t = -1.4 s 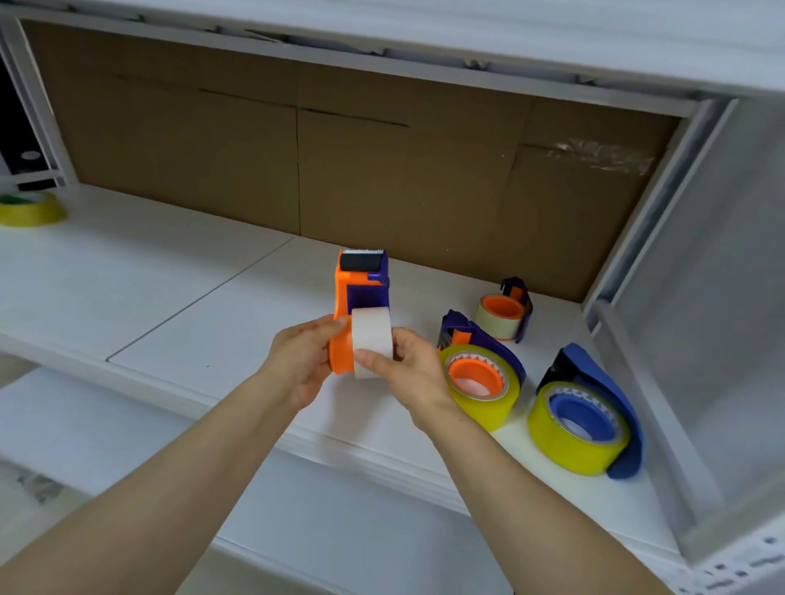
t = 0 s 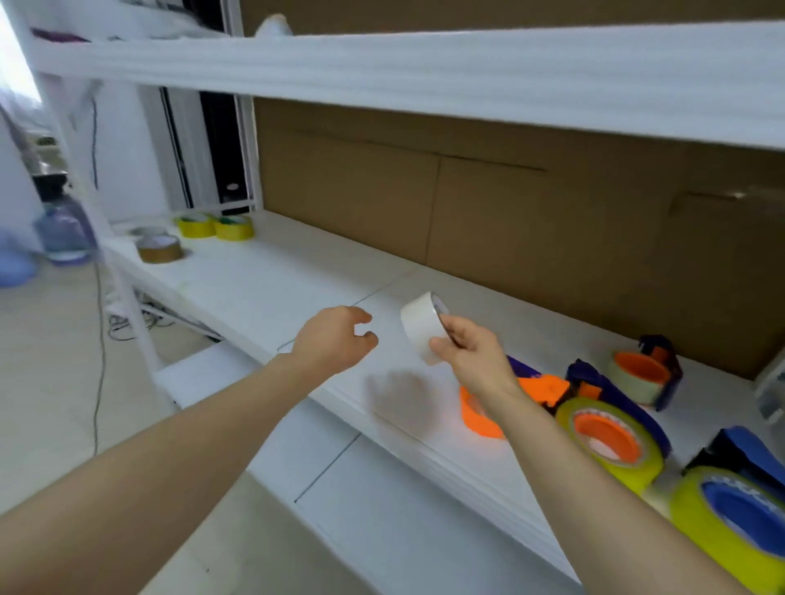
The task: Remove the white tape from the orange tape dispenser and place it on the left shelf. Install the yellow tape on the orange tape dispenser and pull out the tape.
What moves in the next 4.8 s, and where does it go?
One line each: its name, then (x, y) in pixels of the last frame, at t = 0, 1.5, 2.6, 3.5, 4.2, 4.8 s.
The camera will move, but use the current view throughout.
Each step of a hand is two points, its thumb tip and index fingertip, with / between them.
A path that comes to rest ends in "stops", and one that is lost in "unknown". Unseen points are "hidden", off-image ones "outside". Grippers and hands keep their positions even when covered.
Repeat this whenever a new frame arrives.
white tape roll: (424, 326) (189, 236) hidden hidden hidden hidden
yellow tape roll: (233, 227) (209, 211) (298, 252) (581, 360) (603, 307) (582, 317)
left hand: (373, 328)/(370, 308) (147, 209)/(155, 208) (291, 234)/(291, 237) (575, 333)/(569, 332) (599, 291)/(592, 296) (608, 294)/(601, 303)
right hand: (433, 341)/(425, 319) (198, 220)/(196, 218) (273, 265)/(277, 251) (536, 370)/(558, 355) (559, 324)/(578, 310) (574, 316)/(574, 309)

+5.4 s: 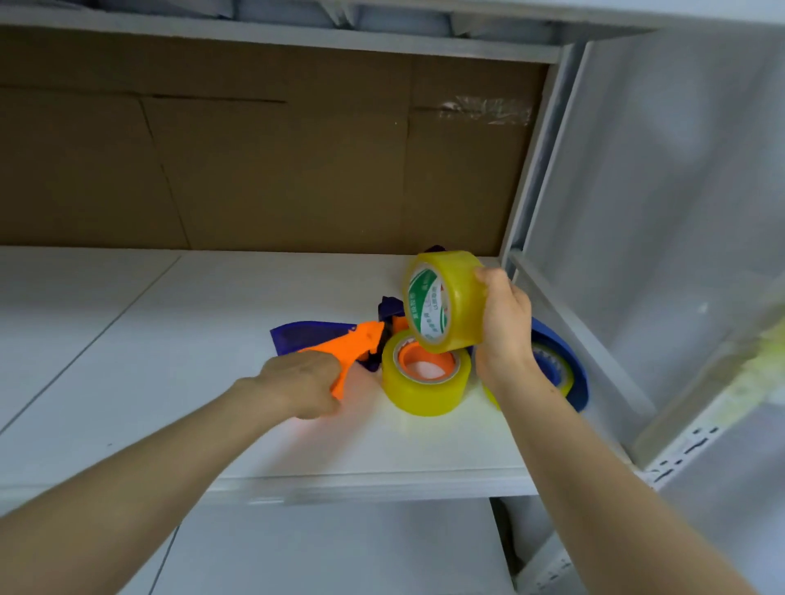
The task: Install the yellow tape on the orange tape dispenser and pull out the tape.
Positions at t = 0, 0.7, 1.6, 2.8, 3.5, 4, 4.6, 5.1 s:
orange and purple tape dispenser: (331, 352) (313, 270) (297, 306) (304, 338) (306, 346) (304, 353) (306, 358) (301, 353)
yellow tape roll: (444, 301) (357, 300) (320, 328) (288, 313) (301, 310) (288, 322) (301, 323) (304, 318)
left hand: (337, 393)/(337, 377) (324, 300)/(327, 275) (327, 332)/(335, 302) (282, 284)/(277, 292) (297, 302)/(312, 287) (296, 301)/(297, 299) (307, 329)/(320, 303) (297, 303)/(298, 295)
right hand: (477, 267)/(469, 271) (384, 264)/(374, 270) (330, 286)/(317, 310) (280, 360)/(300, 286) (318, 300)/(306, 304) (301, 306)/(294, 338) (315, 290)/(313, 326) (326, 310)/(317, 312)

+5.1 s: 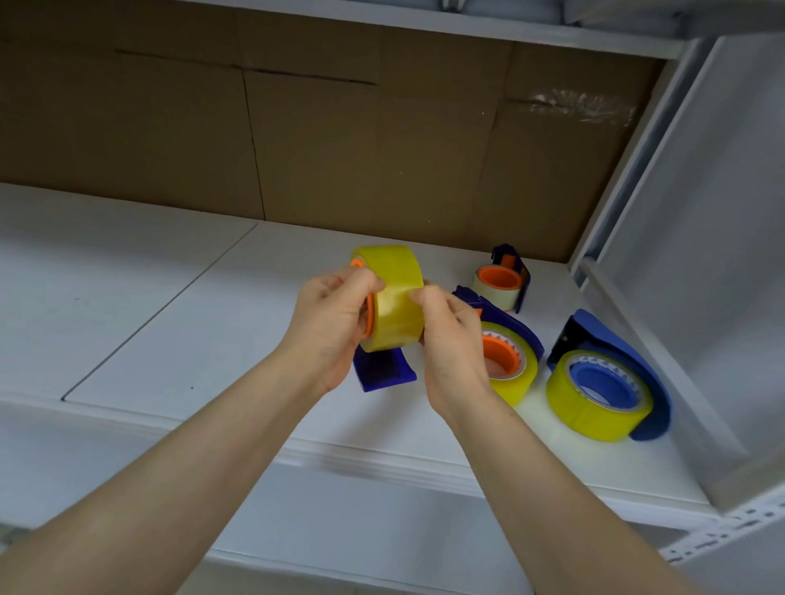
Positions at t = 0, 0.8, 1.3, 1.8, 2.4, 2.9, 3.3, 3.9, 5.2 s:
orange and purple tape dispenser: (378, 331) (374, 329) (371, 327) (384, 317) (388, 273) (409, 273) (414, 274) (422, 277) (427, 260)
yellow tape roll: (389, 297) (387, 291) (387, 295) (410, 304) (406, 305) (420, 311) (422, 318) (421, 332) (436, 318)
left hand: (386, 281)/(384, 274) (375, 245)/(382, 257) (384, 230)/(398, 255) (436, 306)/(437, 284) (434, 322)/(424, 308) (452, 349)/(423, 328) (454, 326)/(413, 336) (441, 320)/(444, 306) (458, 319)/(444, 308)
right hand: (411, 292)/(404, 293) (393, 302)/(394, 264) (402, 273)/(408, 276) (438, 211)/(438, 212) (434, 245)/(432, 243) (456, 247)/(445, 257) (457, 240)/(450, 253) (461, 255)/(456, 259) (465, 230)/(473, 231)

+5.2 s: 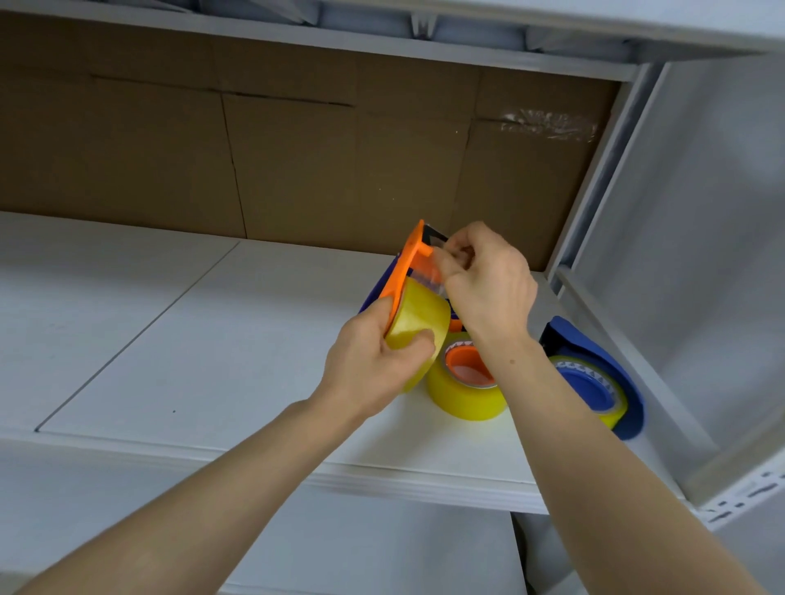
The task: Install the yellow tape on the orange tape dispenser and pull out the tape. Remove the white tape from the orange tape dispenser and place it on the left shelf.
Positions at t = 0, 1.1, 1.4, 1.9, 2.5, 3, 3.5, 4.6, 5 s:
orange and purple tape dispenser: (406, 276) (422, 285) (425, 281) (427, 282) (427, 281) (430, 272) (424, 279) (371, 304) (362, 309)
yellow tape roll: (417, 331) (403, 335) (400, 333) (400, 335) (401, 333) (401, 324) (389, 330) (364, 328) (355, 327)
left hand: (437, 332)/(425, 321) (417, 320)/(424, 323) (424, 307)/(421, 320) (427, 303)/(424, 323) (411, 305)/(417, 324) (417, 308)/(396, 334) (408, 306)/(392, 335) (365, 302)/(358, 321) (340, 315)/(327, 317)
right hand: (442, 246)/(450, 247) (435, 226)/(455, 235) (442, 218)/(461, 233) (461, 209)/(471, 228) (474, 207)/(479, 229) (449, 251)/(424, 262) (445, 217)/(421, 241) (381, 320)/(390, 324) (490, 277)/(485, 284)

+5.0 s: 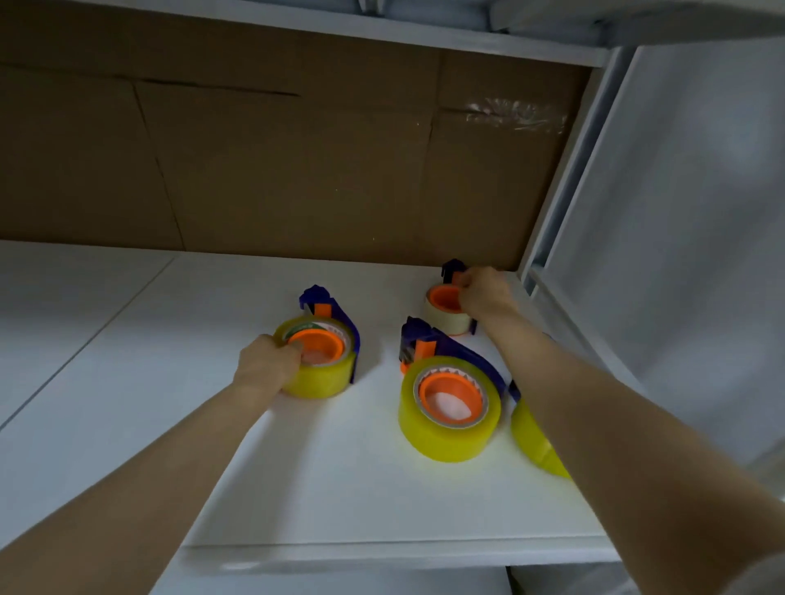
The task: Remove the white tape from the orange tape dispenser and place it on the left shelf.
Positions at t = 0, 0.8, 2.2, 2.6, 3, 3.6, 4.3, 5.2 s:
orange and purple tape dispenser: (321, 334) (332, 317) stops
orange and purple tape dispenser: (451, 294) (390, 220) (284, 346) (304, 364) (306, 447) (318, 442) stops
cream-white tape roll: (446, 310) (382, 252) (227, 392) (137, 365) (122, 432) hidden outside outside
left hand: (294, 345)/(281, 346) (338, 268)/(330, 266) (220, 324)/(241, 332) (126, 312)/(165, 322) (115, 391)/(132, 385) outside outside outside
right hand: (463, 288)/(458, 296) (409, 256)/(405, 247) (286, 306)/(308, 308) (309, 335)/(311, 337) (311, 404)/(325, 402) outside outside outside

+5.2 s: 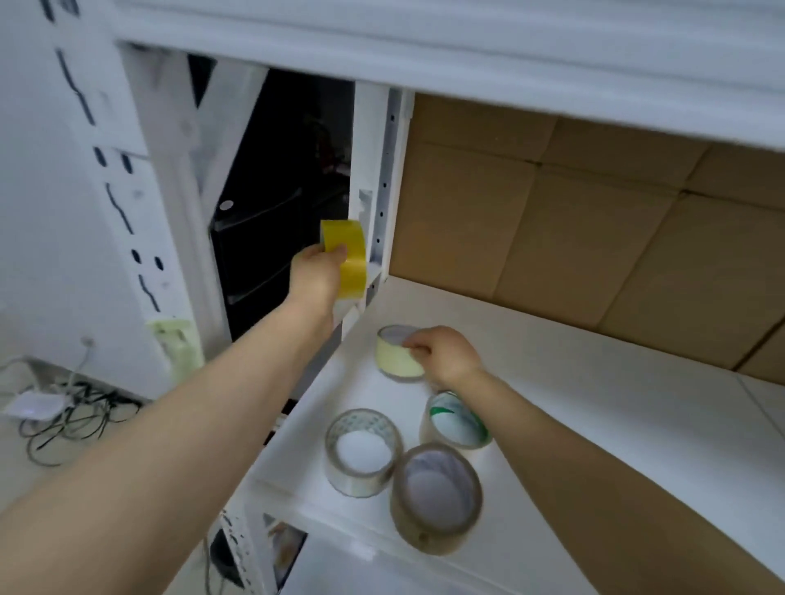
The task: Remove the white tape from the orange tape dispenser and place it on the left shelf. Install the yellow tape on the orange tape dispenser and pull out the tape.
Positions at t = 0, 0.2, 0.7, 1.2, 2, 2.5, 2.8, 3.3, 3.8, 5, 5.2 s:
cream-white tape roll: (401, 351) (379, 362) (454, 405) hidden hidden hidden hidden hidden hidden hidden hidden
yellow tape roll: (343, 258) (360, 270) (732, 390) hidden outside outside outside outside outside outside outside
left hand: (342, 246)/(343, 247) (337, 253)/(351, 251) (694, 356)/(733, 361) unknown
right hand: (415, 348)/(402, 342) (395, 377)/(381, 370) outside/(754, 406) unknown

